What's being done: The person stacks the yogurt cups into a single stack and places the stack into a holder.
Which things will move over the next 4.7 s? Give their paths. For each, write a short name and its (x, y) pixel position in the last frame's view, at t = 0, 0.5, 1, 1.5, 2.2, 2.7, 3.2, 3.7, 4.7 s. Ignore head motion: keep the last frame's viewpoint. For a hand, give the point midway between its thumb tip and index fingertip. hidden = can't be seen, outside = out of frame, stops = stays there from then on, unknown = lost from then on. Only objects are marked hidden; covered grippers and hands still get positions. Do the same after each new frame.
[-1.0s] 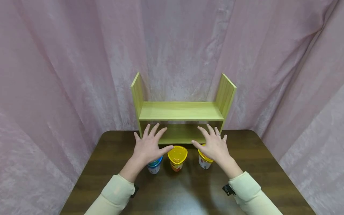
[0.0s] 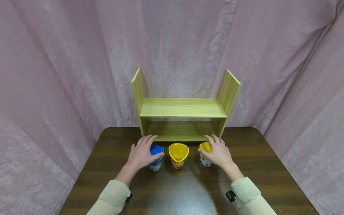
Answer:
white yogurt cup with yellow lid: (206, 155) (206, 155) (206, 155) (206, 153) (207, 153) (207, 153) (208, 149) (205, 146) (199, 138)
left hand: (160, 144) (159, 147) (158, 150) stops
right hand: (200, 142) (200, 144) (201, 146) (202, 147) (202, 147) (202, 147) (204, 143) (201, 141) (196, 132)

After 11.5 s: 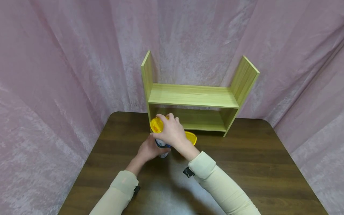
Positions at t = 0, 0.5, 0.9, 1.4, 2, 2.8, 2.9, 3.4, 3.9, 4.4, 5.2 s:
right hand: (153, 124) (152, 124) (152, 124) (153, 125) (159, 120) (174, 118) (175, 119) (178, 121) (179, 126) (179, 131) (178, 139)

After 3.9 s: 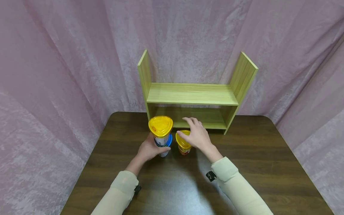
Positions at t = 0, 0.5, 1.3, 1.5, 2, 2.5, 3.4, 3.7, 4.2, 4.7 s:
orange yogurt cup with yellow lid: (184, 143) (184, 143) (183, 142) (183, 142) (182, 142) (183, 141) (187, 132) (188, 129) (189, 124) (187, 119)
right hand: (178, 125) (178, 130) (178, 138) (178, 138) (178, 138) (179, 136) (184, 127) (185, 123) (186, 118) (184, 114)

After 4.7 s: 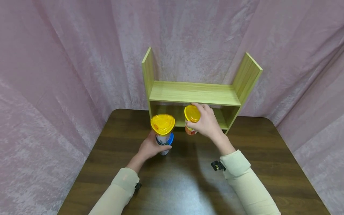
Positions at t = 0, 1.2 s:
orange yogurt cup with yellow lid: (192, 119) (188, 109)
right hand: (187, 113) (183, 103)

